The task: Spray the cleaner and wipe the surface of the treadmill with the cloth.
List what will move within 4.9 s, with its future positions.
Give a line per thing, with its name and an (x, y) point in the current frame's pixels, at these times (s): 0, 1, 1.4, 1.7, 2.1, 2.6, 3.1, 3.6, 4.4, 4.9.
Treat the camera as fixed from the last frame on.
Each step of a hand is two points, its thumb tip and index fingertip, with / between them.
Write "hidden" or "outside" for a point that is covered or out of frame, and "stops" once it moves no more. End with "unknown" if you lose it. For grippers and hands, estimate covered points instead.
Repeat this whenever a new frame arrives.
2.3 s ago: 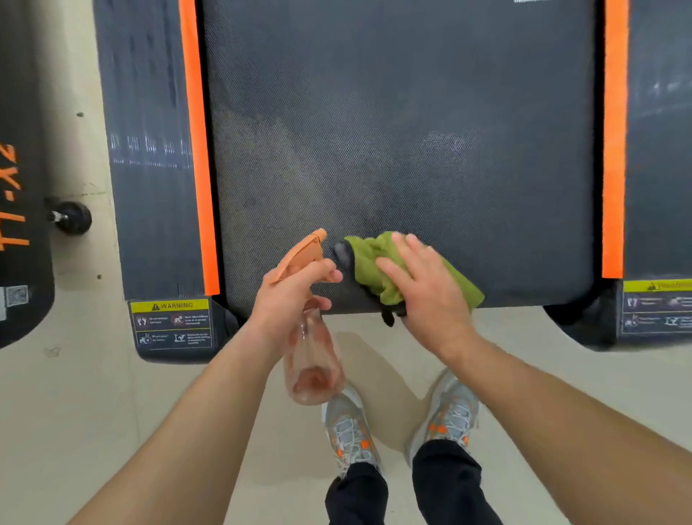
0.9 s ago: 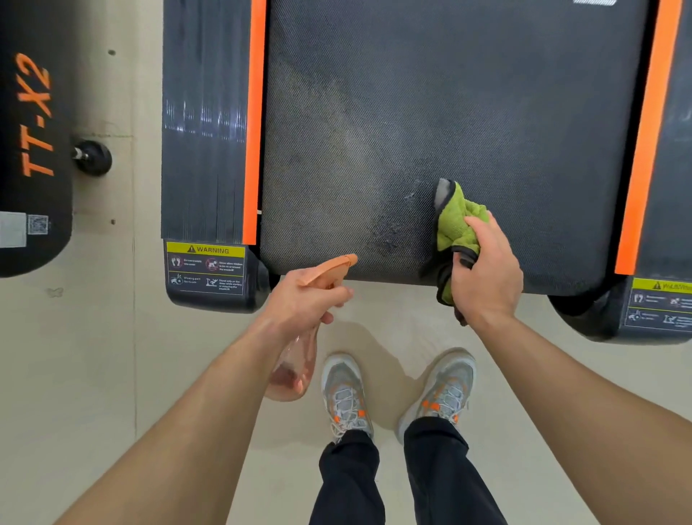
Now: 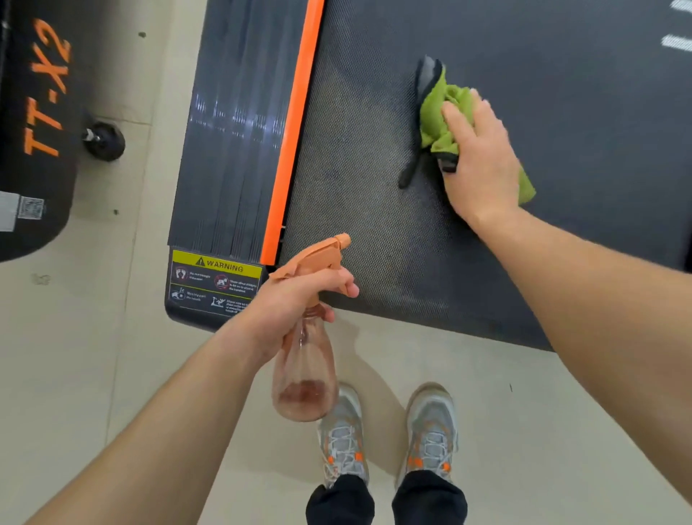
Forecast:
orange translucent spray bottle: (306, 341) (320, 344) (309, 395) (311, 416) (315, 375) (299, 283) (262, 288) (277, 289) (298, 268) (285, 334)
green and dark gray cloth: (456, 130) (468, 249) (466, 255) (460, 263) (459, 263) (378, 103) (365, 230) (375, 286) (402, 275) (400, 275)
left hand: (345, 270)/(352, 241) (358, 266)/(355, 243) (354, 311)/(350, 295) (341, 329)/(340, 301) (337, 280)/(323, 259) (329, 207)/(327, 178) (294, 210)/(299, 196) (303, 202)/(303, 178) (321, 164)/(314, 167) (296, 227)/(295, 229)
right hand: (450, 167)/(444, 113) (469, 290)/(464, 232) (473, 303)/(464, 240) (468, 311)/(463, 249) (467, 304)/(464, 245) (384, 119)/(381, 64) (388, 230)/(355, 199) (387, 312)/(353, 272) (429, 302)/(386, 253) (430, 305)/(383, 252)

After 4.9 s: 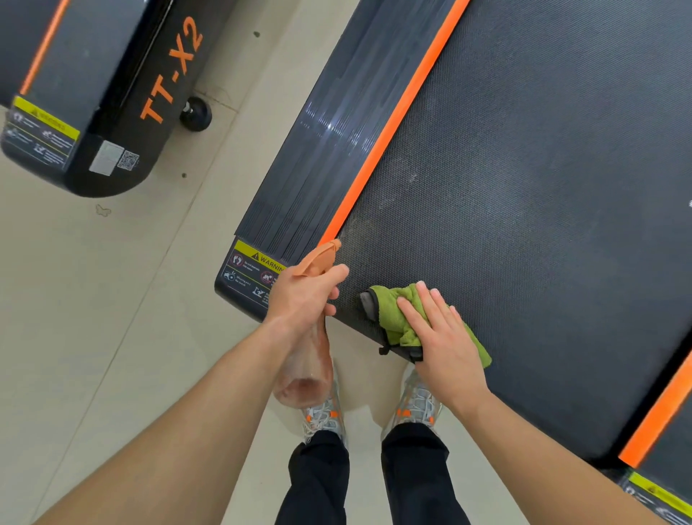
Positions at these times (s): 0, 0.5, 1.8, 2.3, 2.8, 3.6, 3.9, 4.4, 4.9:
orange translucent spray bottle: (310, 341) (284, 393) (276, 336) (276, 372) (296, 434) (297, 407) (298, 402) (289, 411) (288, 405)
green and dark gray cloth: (411, 318) (409, 319) (366, 285) (380, 283) (431, 350) (428, 355) (429, 354) (430, 358) (357, 320)
left hand: (345, 260)/(344, 262) (321, 325)/(322, 309) (292, 272)/(297, 259) (296, 318)/(298, 309) (315, 380)/(313, 357) (321, 374)/(319, 367) (321, 369)/(319, 364) (302, 381)/(305, 371) (296, 374)/(299, 362)
right hand: (426, 351)/(403, 296) (422, 351)/(405, 297) (360, 315)/(344, 274) (358, 295)/(361, 260) (411, 360)/(416, 335) (412, 347)/(423, 330) (412, 347)/(423, 330) (411, 351)/(422, 331) (336, 320)/(337, 289)

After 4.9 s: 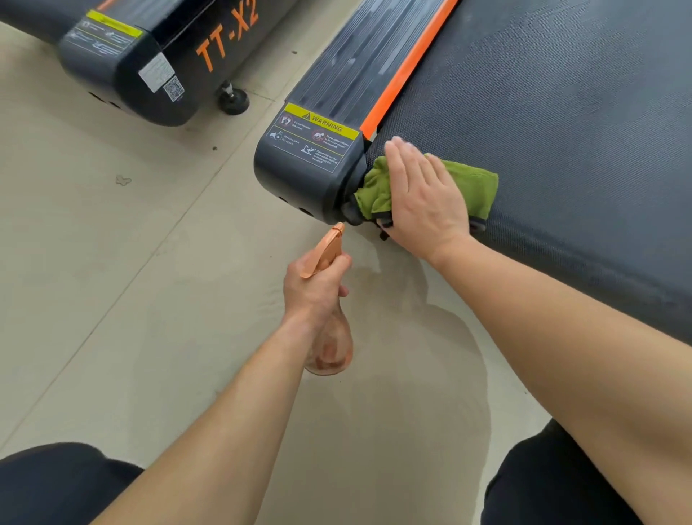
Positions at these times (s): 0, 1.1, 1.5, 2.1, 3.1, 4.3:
orange translucent spray bottle: (332, 316) (346, 300) (376, 319) (381, 331) (361, 330) (445, 311)
green and dark gray cloth: (419, 193) (425, 206) (576, 290) (567, 302) (564, 277) (571, 282)
left hand: (348, 257)/(348, 256) (360, 241)/(365, 240) (414, 262)/(418, 246) (427, 282)/(420, 280) (391, 272)/(391, 270) (487, 268)/(488, 246)
right hand: (394, 199)/(397, 148) (419, 219)/(395, 209) (561, 299)/(527, 277) (545, 304)/(524, 283) (544, 301)/(517, 280) (560, 290)/(536, 275)

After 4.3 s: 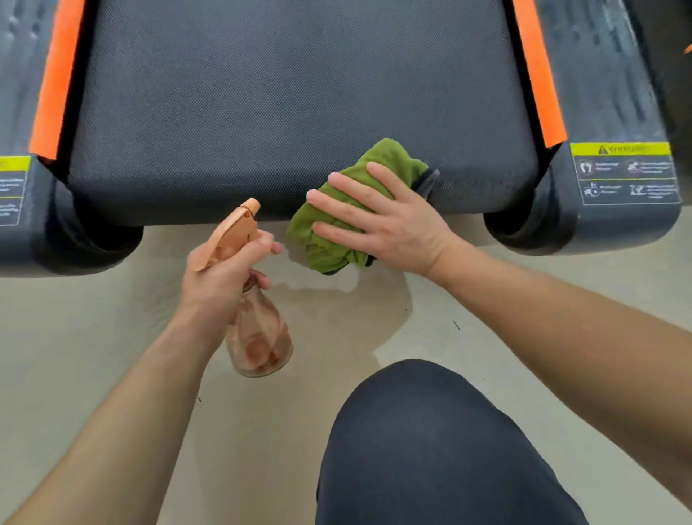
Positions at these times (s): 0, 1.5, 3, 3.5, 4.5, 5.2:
orange translucent spray bottle: (251, 303) (376, 295) (227, 315) (251, 290) (275, 288) (233, 290)
green and dark gray cloth: (359, 206) (436, 305) (353, 217) (487, 149) (491, 174) (471, 175)
left hand: (266, 238)/(261, 213) (423, 265)/(407, 273) (275, 265)/(284, 254) (287, 239)/(299, 226) (317, 235)/(318, 227) (281, 228)/(289, 201)
right hand: (353, 219)/(328, 215) (457, 333)/(459, 289) (346, 221)/(319, 197) (505, 185)/(522, 141) (475, 175)/(532, 177) (455, 182)/(489, 189)

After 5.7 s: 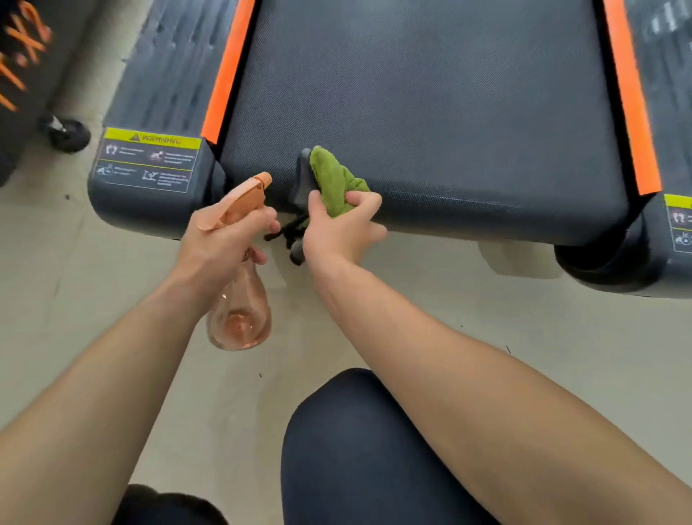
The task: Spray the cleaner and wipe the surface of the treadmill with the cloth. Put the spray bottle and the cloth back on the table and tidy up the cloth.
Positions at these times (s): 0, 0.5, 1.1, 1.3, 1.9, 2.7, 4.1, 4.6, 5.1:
orange translucent spray bottle: (242, 277) (116, 317) hidden hidden hidden hidden hidden hidden hidden
green and dark gray cloth: (328, 189) (257, 202) hidden hidden hidden hidden hidden hidden hidden
left hand: (272, 214)/(270, 177) (185, 221)/(178, 184) unknown
right hand: (314, 191)/(344, 197) (244, 156)/(263, 174) unknown

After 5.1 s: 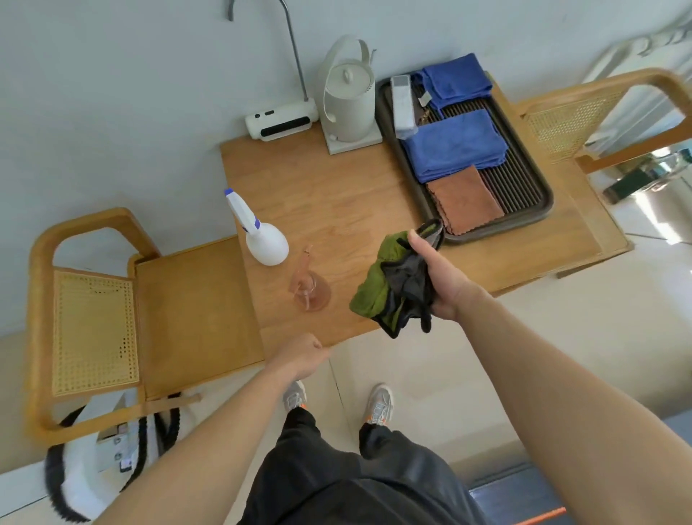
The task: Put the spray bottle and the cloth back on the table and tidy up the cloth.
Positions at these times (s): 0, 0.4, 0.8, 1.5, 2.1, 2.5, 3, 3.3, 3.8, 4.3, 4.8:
green and dark gray cloth: (398, 281) (421, 275) (425, 270) (398, 241) (402, 210) (412, 236) (425, 250) (414, 253) (428, 235) (411, 193) (403, 305)
left hand: (327, 350)/(315, 358) (441, 285)/(409, 259) (420, 229)/(424, 228) (421, 146)/(435, 143) (344, 135)/(352, 131) (355, 174)/(352, 177) (422, 199)/(426, 204) (390, 205)/(415, 194) (395, 215)/(396, 194) (380, 209)/(380, 199) (376, 299)/(375, 296)
right hand: (406, 232)/(382, 260) (436, 229)/(397, 254) (438, 235)/(444, 234) (450, 257)/(443, 252) (508, 218)/(509, 196) (500, 176)/(494, 197) (436, 215)/(431, 204) (431, 217)/(432, 197) (473, 193)/(471, 185) (448, 203)/(442, 191) (440, 293)/(426, 286)

